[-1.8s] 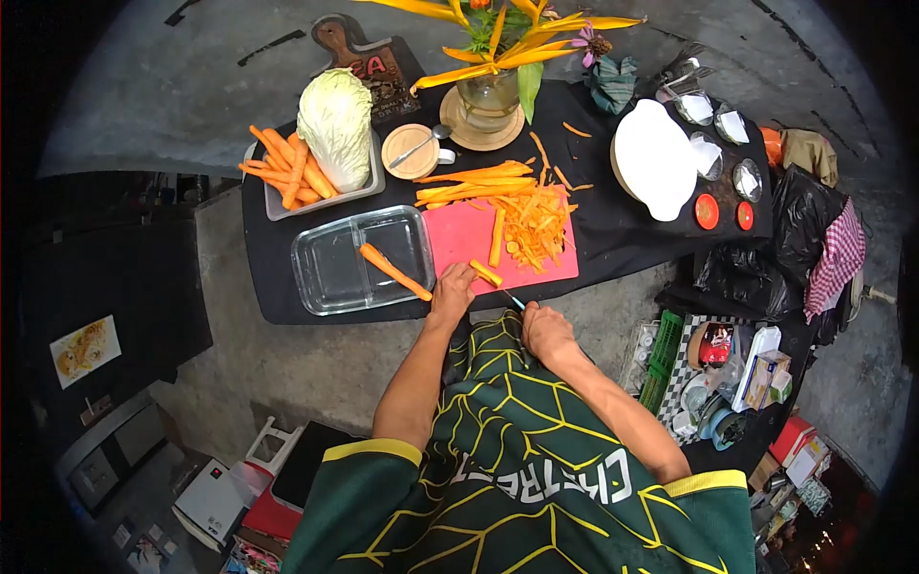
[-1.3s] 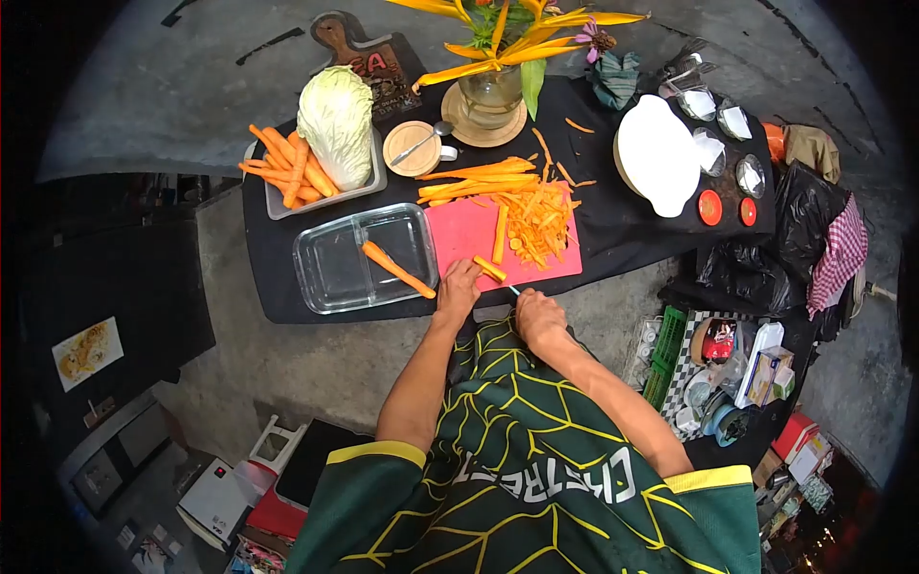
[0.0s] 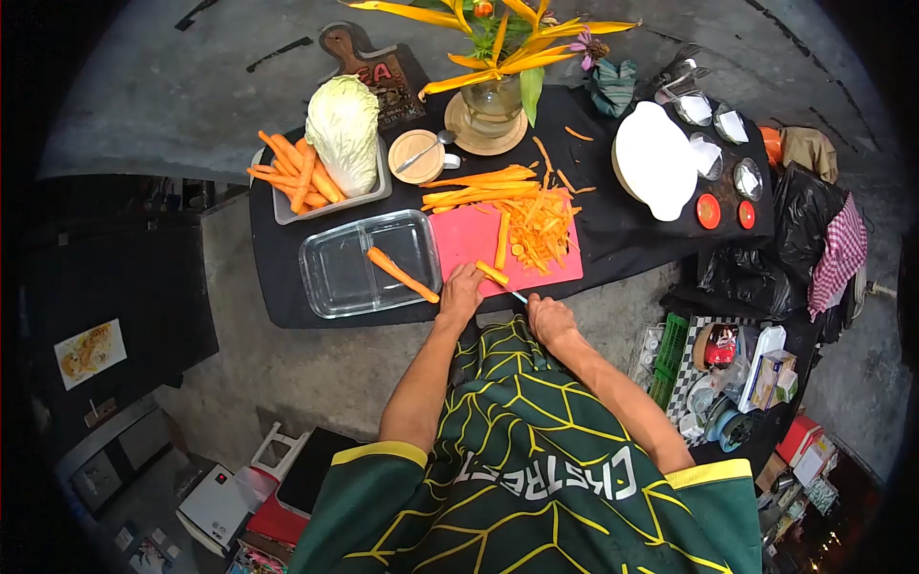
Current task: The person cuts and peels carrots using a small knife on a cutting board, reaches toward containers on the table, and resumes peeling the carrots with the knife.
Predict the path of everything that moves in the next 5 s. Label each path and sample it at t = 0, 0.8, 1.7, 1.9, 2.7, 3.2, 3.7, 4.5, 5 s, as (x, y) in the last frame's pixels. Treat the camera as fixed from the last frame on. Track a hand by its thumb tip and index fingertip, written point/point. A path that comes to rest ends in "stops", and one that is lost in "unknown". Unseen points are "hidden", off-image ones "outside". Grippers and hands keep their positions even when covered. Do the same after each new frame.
small knife with light blue handle: (517, 294) (526, 290) (515, 288) (517, 286) (520, 288) (521, 287) (518, 282) (552, 255) (545, 257)
short peeled carrot piece: (491, 273) (490, 271) (491, 271) (491, 270) (492, 270) (492, 271) (492, 279) (511, 284) (506, 264)
left hand: (472, 287)/(481, 278) (473, 286)/(481, 275) (473, 285)/(480, 277) (475, 282)/(482, 273) (475, 283)/(481, 275) (473, 284)/(481, 275) (472, 285)/(481, 274) (496, 289)/(498, 281) (491, 287)/(491, 278)
right hand: (532, 309)/(538, 308) (539, 308)/(550, 305) (537, 311)/(537, 300) (536, 302)/(540, 294) (538, 298)/(546, 300) (533, 300)/(541, 297) (531, 299)/(538, 303) (564, 272)/(569, 269) (554, 278)/(560, 274)

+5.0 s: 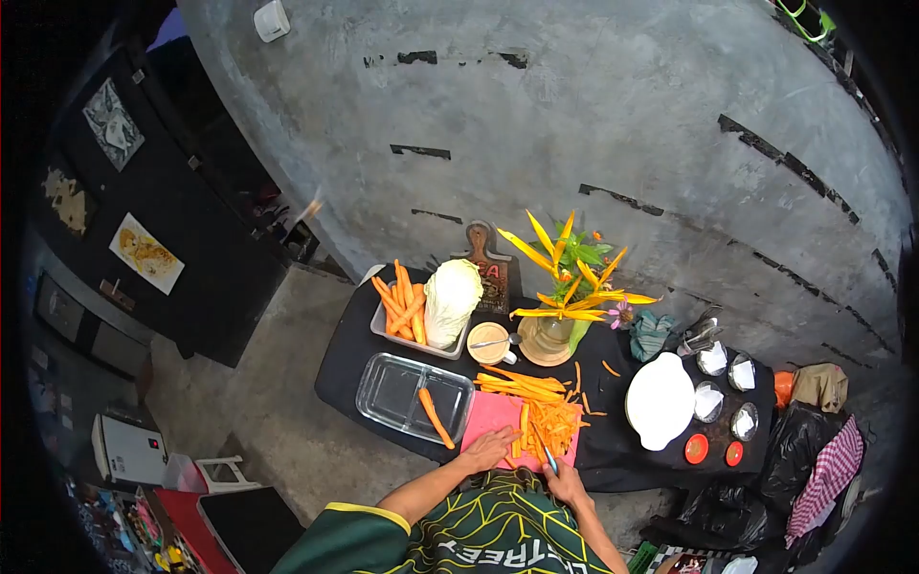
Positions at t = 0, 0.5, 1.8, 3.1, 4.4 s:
small knife with light blue handle: (546, 449) (526, 457) (562, 454) (520, 454) (514, 445)
short peeled carrot piece: (515, 446) (513, 451) (506, 412) (520, 367) (520, 367)
long peeled carrot piece: (524, 423) (524, 423) (524, 423) (494, 440) (503, 440)
left hand: (497, 456)/(499, 451) (497, 454)/(501, 449) (512, 424)/(506, 418) (491, 457)/(487, 449) (500, 430)/(493, 421)
right hand: (546, 466)/(551, 466) (521, 472)/(529, 475) (558, 471)/(561, 473) (513, 471)/(517, 475) (517, 463)/(520, 467)

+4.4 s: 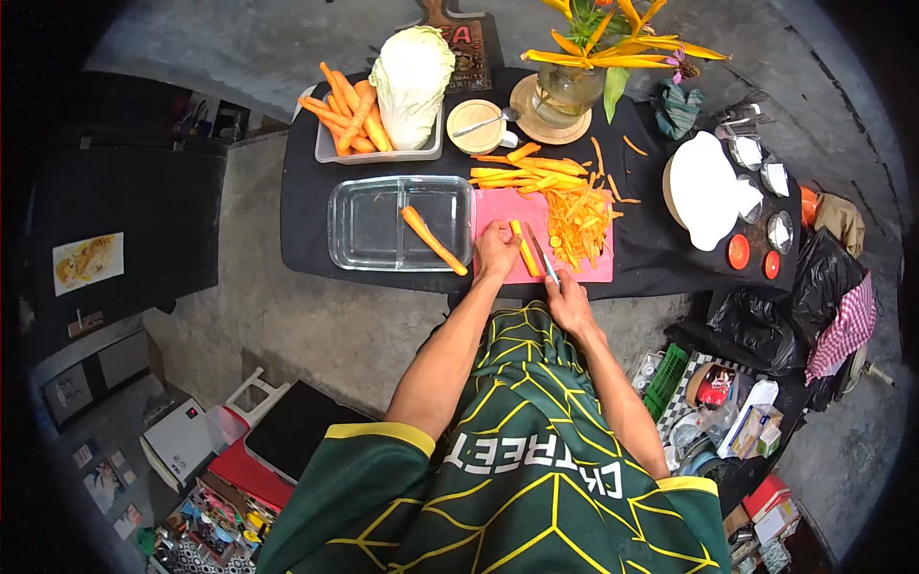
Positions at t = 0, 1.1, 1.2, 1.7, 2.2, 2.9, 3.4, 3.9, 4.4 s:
small knife with light blue handle: (541, 254) (538, 269) (541, 270) (547, 263) (563, 263) (546, 267) (540, 263) (539, 261) (533, 259)
left hand: (517, 236)/(505, 226) (515, 241)/(501, 232) (513, 244)/(502, 236) (522, 250)/(506, 238) (523, 261)/(526, 243) (519, 249)/(510, 244) (520, 240)/(517, 244) stops
right hand: (551, 278)/(554, 282) (545, 290)/(549, 283) (547, 289)/(549, 281) (554, 287)/(555, 279) (566, 282)/(566, 274) (554, 288)/(554, 280) (549, 287)/(551, 277) (545, 286)/(547, 268) (544, 285)/(543, 257)

